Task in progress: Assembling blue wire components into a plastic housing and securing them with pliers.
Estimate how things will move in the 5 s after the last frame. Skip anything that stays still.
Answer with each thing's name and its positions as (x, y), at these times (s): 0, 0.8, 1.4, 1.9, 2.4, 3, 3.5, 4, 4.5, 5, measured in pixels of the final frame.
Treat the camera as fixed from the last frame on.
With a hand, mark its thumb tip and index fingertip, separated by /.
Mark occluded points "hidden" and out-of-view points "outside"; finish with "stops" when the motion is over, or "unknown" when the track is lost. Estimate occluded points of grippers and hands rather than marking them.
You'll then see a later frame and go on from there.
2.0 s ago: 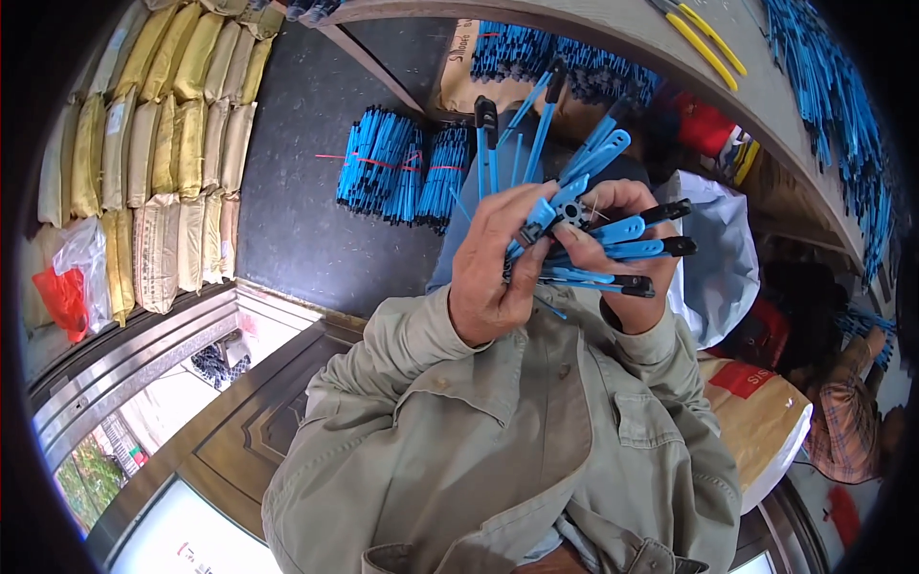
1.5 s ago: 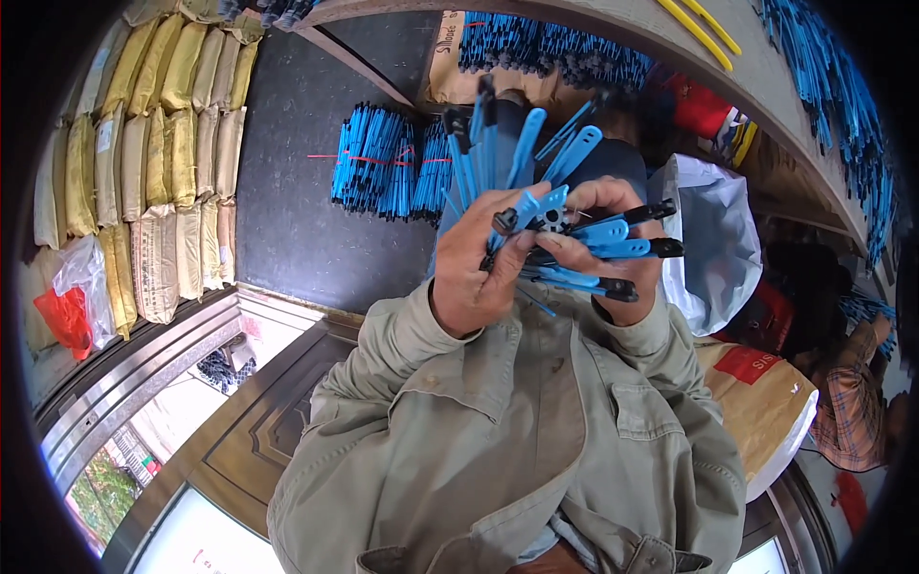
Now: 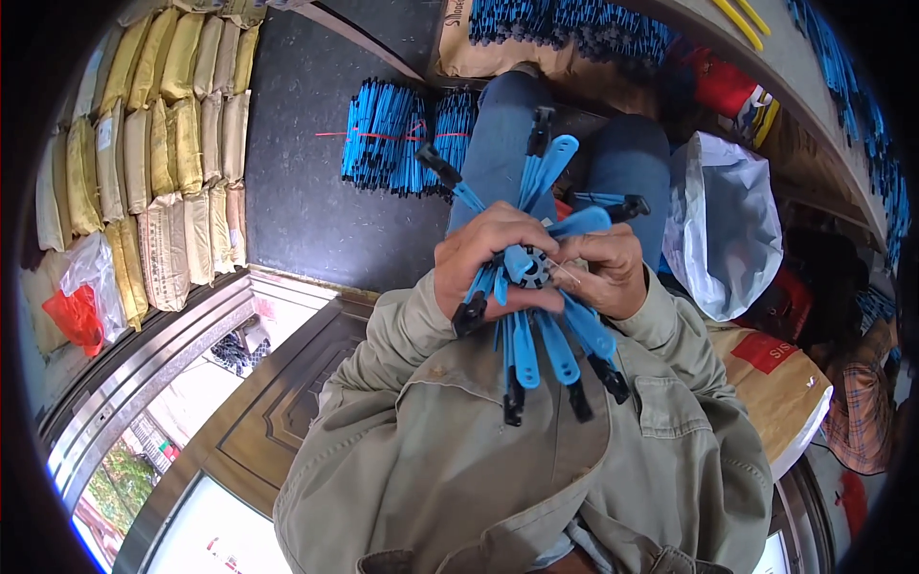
blue rib assembly with gray hub: (531, 273) (552, 174) (507, 191) (512, 214) (521, 229) (524, 258) (520, 258) (515, 250) (533, 268) (543, 254)
yellow-handled pliers: (738, 17) outside (763, 12) (683, 181) (622, 220) (626, 269) (613, 295) (608, 291) (609, 290) (611, 259)
left hand: (564, 309)/(551, 249) (568, 203)/(556, 182) (545, 223)/(546, 192) (554, 244)/(549, 200) (562, 258)/(554, 210) (560, 295)/(567, 235) (555, 312)/(574, 247) (553, 314)/(573, 242) (568, 324)/(582, 261) (578, 287)/(566, 236)
right hand: (539, 280)/(541, 274) (716, 13)/(728, 18) (730, 42)/(719, 55) (683, 137)/(681, 116) (641, 167)/(630, 162) (661, 269)/(651, 240) (652, 302)/(646, 255) (677, 349)/(639, 300) (653, 307)/(631, 260) (615, 272)/(620, 239)

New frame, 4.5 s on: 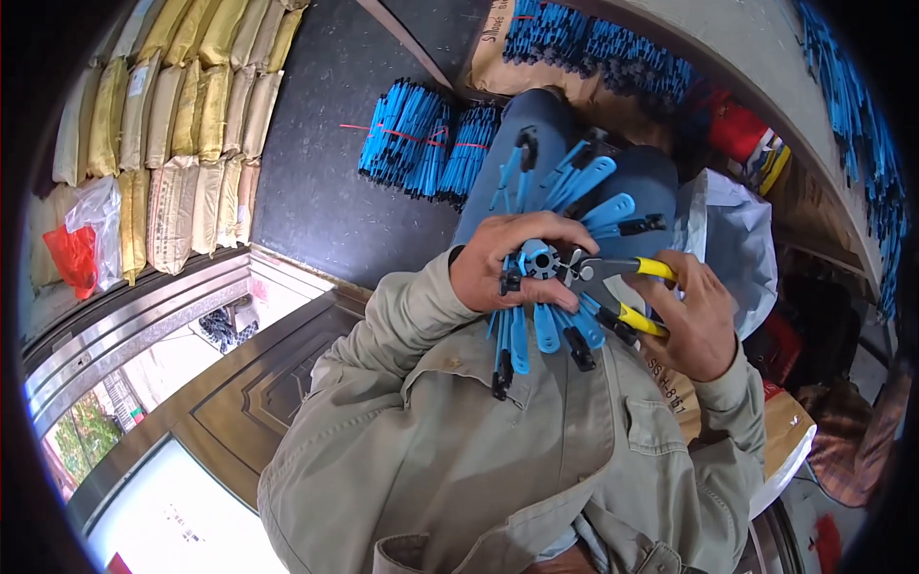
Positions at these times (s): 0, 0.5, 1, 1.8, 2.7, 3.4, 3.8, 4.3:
blue rib assembly with gray hub: (544, 261) (554, 249) (538, 234) (541, 228) (549, 154) outside hidden outside
yellow-handled pliers: (615, 286) (612, 264) (597, 245) (624, 273) (672, 178) outside stops
left hand: (571, 320)/(591, 259) (584, 286)/(579, 235) (581, 263)/(573, 216) (570, 271)/(579, 219) (574, 202)/(574, 166) outside outside outside
right hand: (652, 318)/(635, 267) (618, 283)/(626, 252) (615, 247)/(641, 246) (659, 291)/(676, 274) (689, 218)/(698, 193) (575, 108)/(618, 20) outside outside

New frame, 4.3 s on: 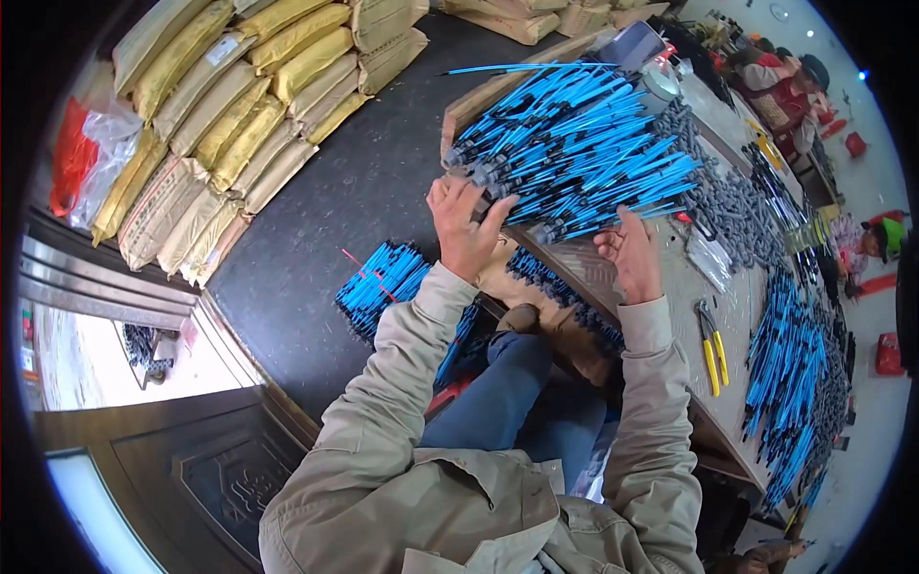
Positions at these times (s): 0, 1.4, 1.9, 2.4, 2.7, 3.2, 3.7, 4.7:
pile of blue rib assemblies with gray hubs: (560, 136) (560, 136) (568, 149) (571, 147) (571, 151) (578, 162) stops
left hand: (510, 206)/(487, 187) (466, 219)/(454, 192) (479, 193)/(461, 168) (488, 190)/(480, 170) (488, 192)/(478, 173) (492, 232)/(476, 204) (500, 235)/(486, 210) unknown
right hand: (623, 206)/(610, 217) (634, 233)/(620, 262) (557, 221)/(529, 185) (556, 218)/(536, 185) (560, 217)/(541, 180) (528, 257)/(516, 213) (568, 274)/(579, 248) (515, 434)/(517, 434)

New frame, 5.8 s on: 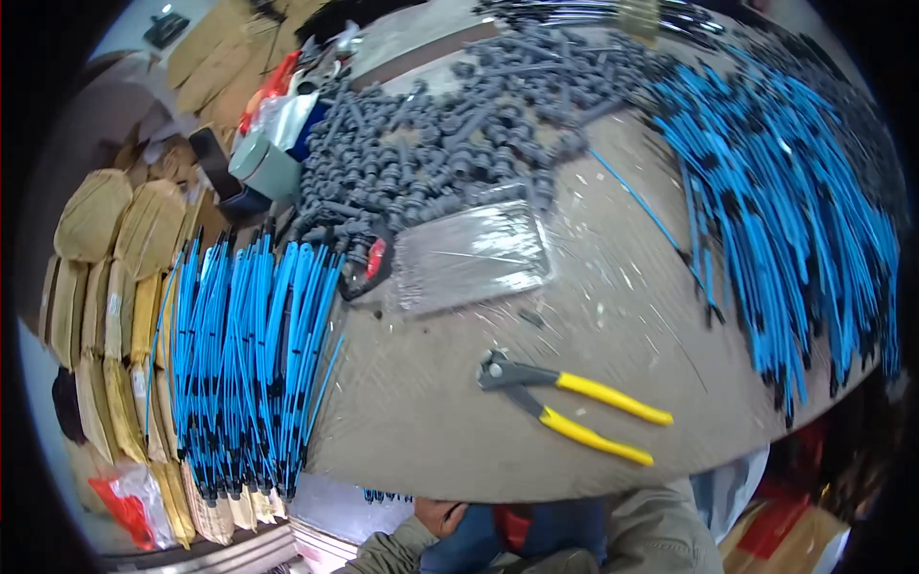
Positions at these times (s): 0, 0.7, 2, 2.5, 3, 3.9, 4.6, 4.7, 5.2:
red plastic string: hidden hidden (646, 510) outside outside (151, 346) (189, 360) (211, 369) (204, 400)
pile of blue rib assemblies with gray hubs: (247, 366) (247, 366) (247, 366) (247, 366) (247, 366) (247, 366) (252, 378) (257, 376) (265, 385)
left hand: (466, 505)/(470, 492) (486, 493)/(489, 484) (528, 501)/(542, 493) outside outside (134, 372)/(150, 356) (233, 440)/(233, 428) (244, 437)/(245, 425) (176, 437)/(179, 422)
right hand: (640, 348)/(608, 323) (628, 346)/(621, 341) (650, 469)/(650, 464) (613, 560)/(577, 541) outside (183, 319)/(198, 314) (192, 351)/(207, 344) (199, 348)/(217, 341) (208, 352)/(230, 350)

